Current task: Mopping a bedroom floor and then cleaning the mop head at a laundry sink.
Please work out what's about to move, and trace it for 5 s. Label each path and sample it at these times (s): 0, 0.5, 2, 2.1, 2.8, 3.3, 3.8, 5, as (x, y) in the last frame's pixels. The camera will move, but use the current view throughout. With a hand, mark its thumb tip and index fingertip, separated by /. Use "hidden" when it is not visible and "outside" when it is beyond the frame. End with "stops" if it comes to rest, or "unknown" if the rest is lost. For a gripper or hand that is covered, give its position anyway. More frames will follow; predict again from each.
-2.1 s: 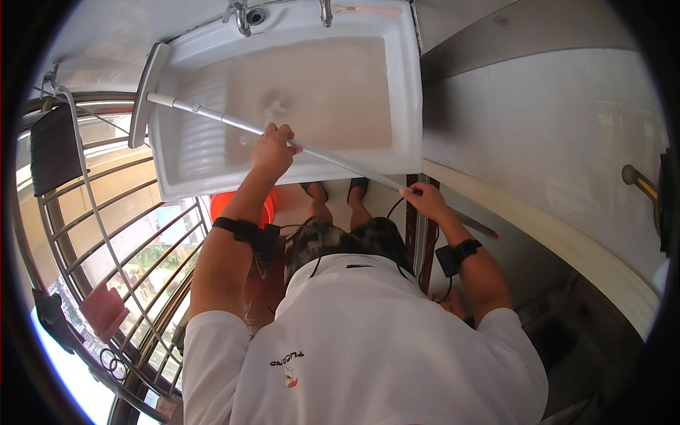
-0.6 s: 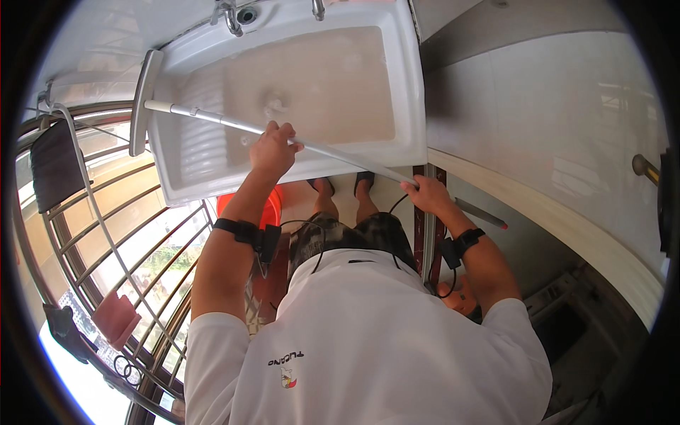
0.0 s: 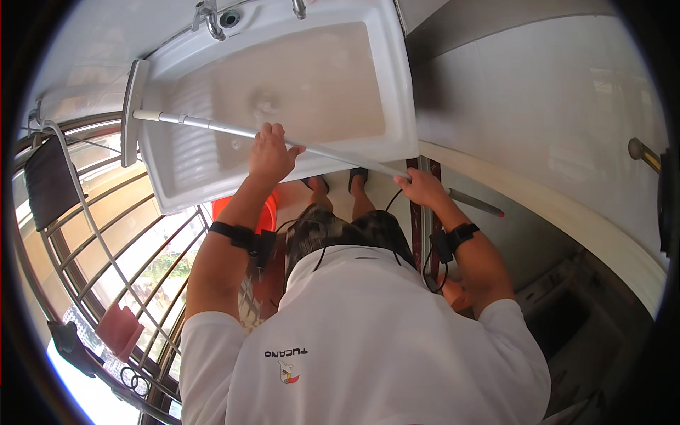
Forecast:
flat mop with long silver handle: (297, 146) (310, 148) (302, 143) (302, 143) (271, 134) (271, 133) (274, 134) (302, 143)

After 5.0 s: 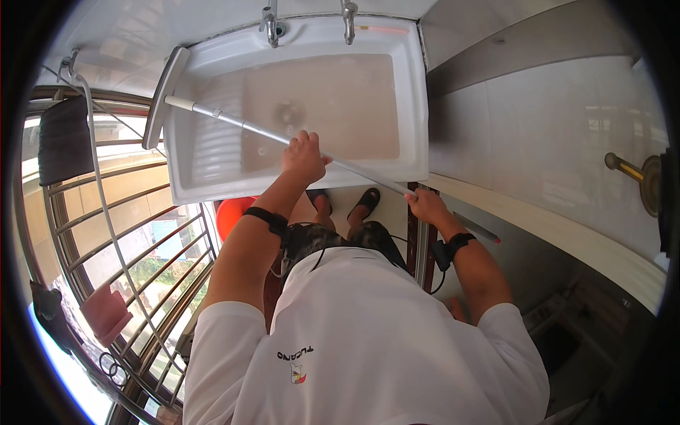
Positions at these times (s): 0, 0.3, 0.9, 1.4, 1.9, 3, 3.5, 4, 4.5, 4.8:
right hand: (406, 194)/(417, 199) (405, 195)/(416, 199) (406, 195)/(417, 199) (403, 197)/(414, 202) (402, 206)/(413, 211) (405, 209)/(417, 211) (404, 201)/(415, 205) (404, 197)/(416, 203) unknown

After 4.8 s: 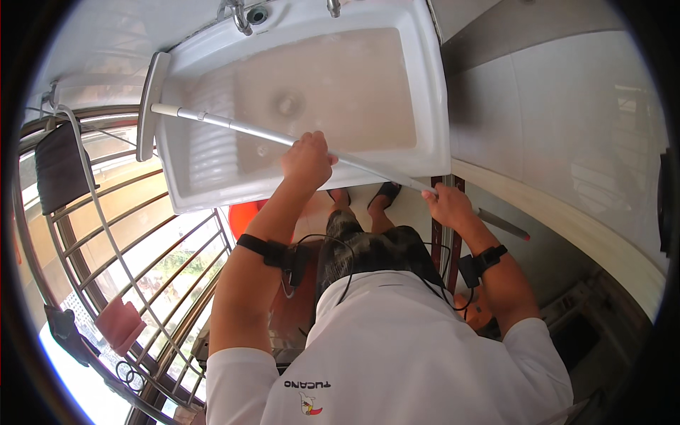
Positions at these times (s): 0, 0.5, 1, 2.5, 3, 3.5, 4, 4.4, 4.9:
flat mop with long silver handle: (324, 152) (326, 151) (324, 150) (319, 146) (318, 146) (326, 143) (314, 138) (314, 138) (298, 133)
left hand: (331, 158)/(319, 150) (331, 158)/(321, 148) (333, 157)/(321, 146) (334, 156)/(324, 145) (335, 155)/(325, 144) (347, 177)/(339, 177) (385, 162)/(393, 180) stops

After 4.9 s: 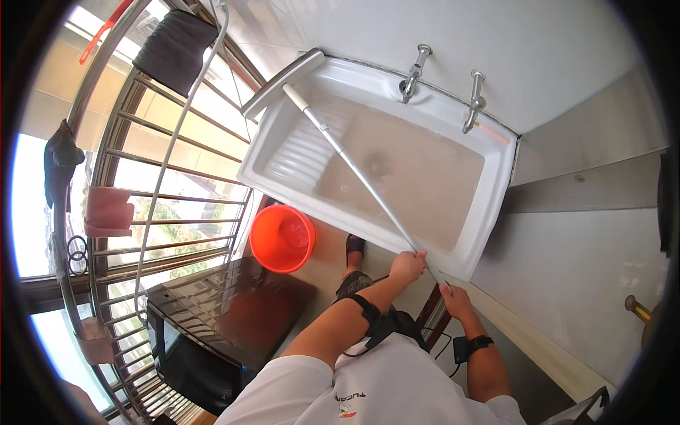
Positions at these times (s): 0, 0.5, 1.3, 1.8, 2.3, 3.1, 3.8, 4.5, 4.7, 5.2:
flat mop with long silver handle: (372, 189) (379, 196) (379, 205) (383, 215) (386, 224) (386, 224) (386, 219) (377, 195) stops
left hand: (425, 250)/(422, 266) (420, 240)/(418, 257) (417, 247)/(414, 264) (415, 252)/(411, 272) (413, 254)/(410, 274) (413, 253)/(411, 274) (414, 252)/(411, 272) (389, 276)/(377, 284) (361, 264)/(356, 275) (325, 268)/(324, 279)
right hand: (441, 285)/(446, 298) (438, 277)/(443, 290) (435, 283)/(438, 295) (433, 289)/(440, 302) (431, 292)/(440, 303) (429, 293)/(438, 303) (438, 292)/(442, 285) (585, 248)/(583, 224) unknown

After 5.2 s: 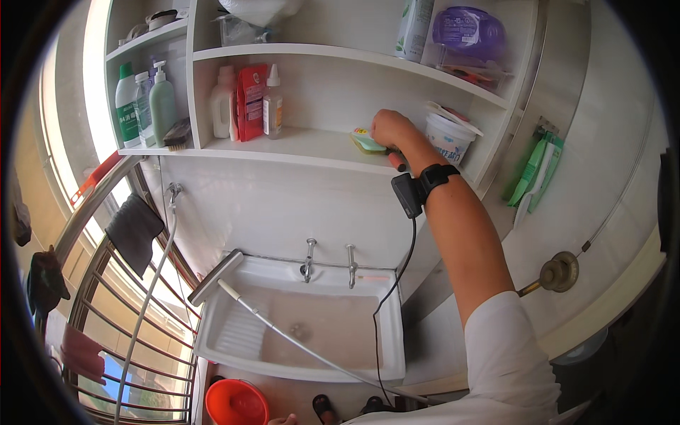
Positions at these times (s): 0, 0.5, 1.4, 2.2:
small white glue bottle with yellow label: (363, 133) (348, 130) (401, 366) (435, 396)
tiny pink bottle cap: hidden hidden (400, 343) (409, 372)
left hand: (292, 414)/(296, 424) (290, 405)/(294, 412) (375, 369)/(373, 365) (414, 370)/(415, 368)
right hand: (376, 133)/(378, 131) (363, 135)/(363, 127) (395, 369)/(382, 366) (433, 396)/(412, 404)

